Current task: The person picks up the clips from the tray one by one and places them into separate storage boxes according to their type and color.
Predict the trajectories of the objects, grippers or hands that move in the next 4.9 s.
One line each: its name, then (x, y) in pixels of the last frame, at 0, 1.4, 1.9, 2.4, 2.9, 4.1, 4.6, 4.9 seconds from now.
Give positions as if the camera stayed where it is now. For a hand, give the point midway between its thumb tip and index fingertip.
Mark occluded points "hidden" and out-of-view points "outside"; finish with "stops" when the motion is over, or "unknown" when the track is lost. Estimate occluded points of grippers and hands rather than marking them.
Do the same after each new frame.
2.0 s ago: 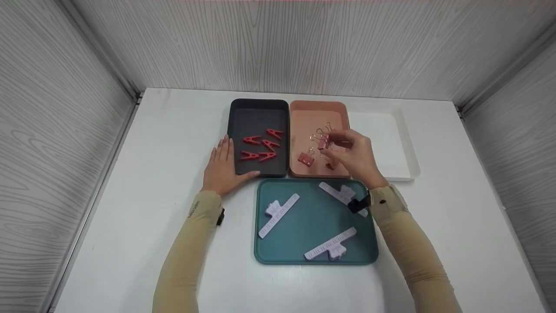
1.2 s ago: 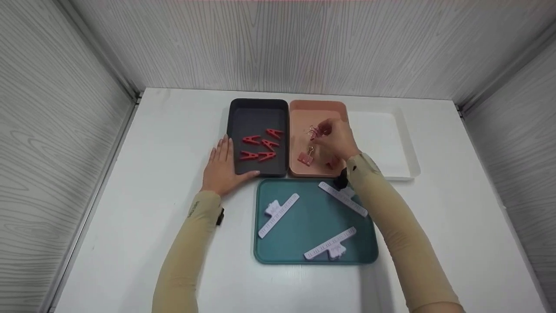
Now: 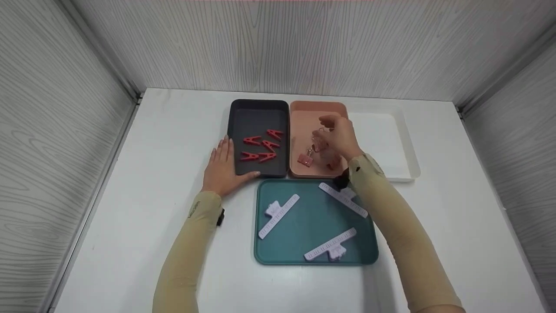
right hand: (313, 122) (331, 132) (335, 147) (340, 162) (344, 175) (345, 189) (342, 191) (341, 194)

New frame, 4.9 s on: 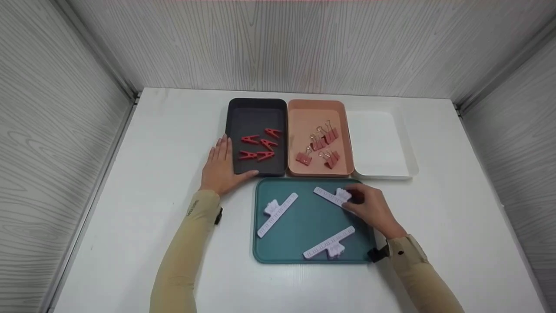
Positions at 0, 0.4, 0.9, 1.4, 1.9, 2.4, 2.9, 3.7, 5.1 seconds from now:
long lavender bag clip: (339, 199) (339, 200) (340, 204) (339, 205) (338, 205) (336, 206) (336, 204) (337, 199) (347, 183)
right hand: (339, 192) (339, 194) (338, 195) (337, 195) (335, 195) (335, 198) (334, 196) (336, 194) (351, 179)

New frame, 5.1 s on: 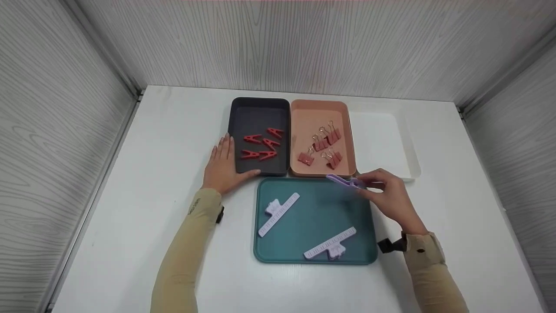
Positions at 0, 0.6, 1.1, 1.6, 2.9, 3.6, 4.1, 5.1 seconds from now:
long lavender bag clip: (349, 183) (369, 167) (382, 157) (393, 147) (371, 142) (364, 147) stops
right hand: (353, 180) (376, 162) (390, 153) (399, 144) (377, 136) (369, 139) (370, 138) (371, 127)

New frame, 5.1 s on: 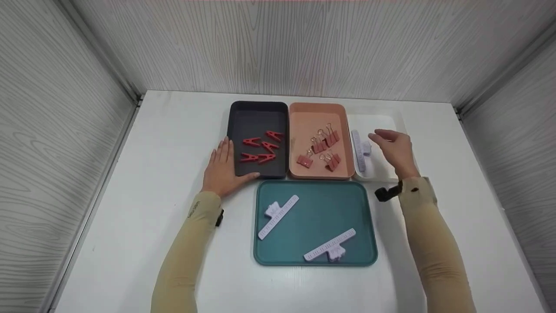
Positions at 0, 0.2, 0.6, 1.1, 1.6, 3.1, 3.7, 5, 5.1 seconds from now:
long lavender bag clip: (331, 247) (331, 247) (331, 247) (331, 247) (331, 247) (331, 247) (325, 238) stops
right hand: (368, 129) (366, 127) (366, 132) (364, 146) (357, 163) (342, 236) (331, 234) (325, 236) (325, 236)

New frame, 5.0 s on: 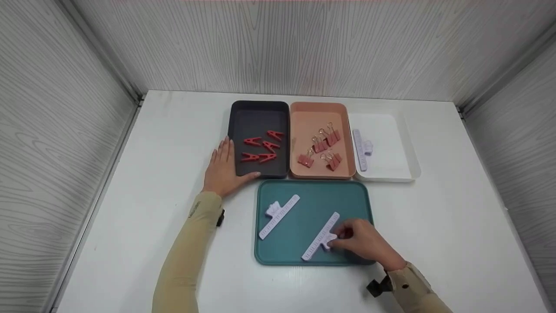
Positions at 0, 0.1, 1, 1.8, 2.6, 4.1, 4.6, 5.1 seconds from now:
long lavender bag clip: (322, 237) (322, 237) (328, 219) (338, 204) (356, 191) (396, 158) (402, 151) (402, 144)
right hand: (326, 236) (326, 236) (333, 211) (342, 196) (360, 183) (402, 153) (407, 145) (409, 138)

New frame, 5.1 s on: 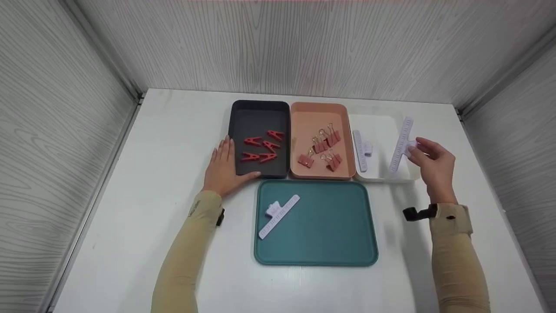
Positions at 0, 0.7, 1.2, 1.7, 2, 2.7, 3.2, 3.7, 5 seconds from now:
long lavender bag clip: (402, 145) (390, 145) (383, 146) (380, 149) stops
right hand: (409, 139) (396, 135) (388, 135) (385, 137) (385, 140) (387, 134) (387, 129) (383, 130) (334, 142)

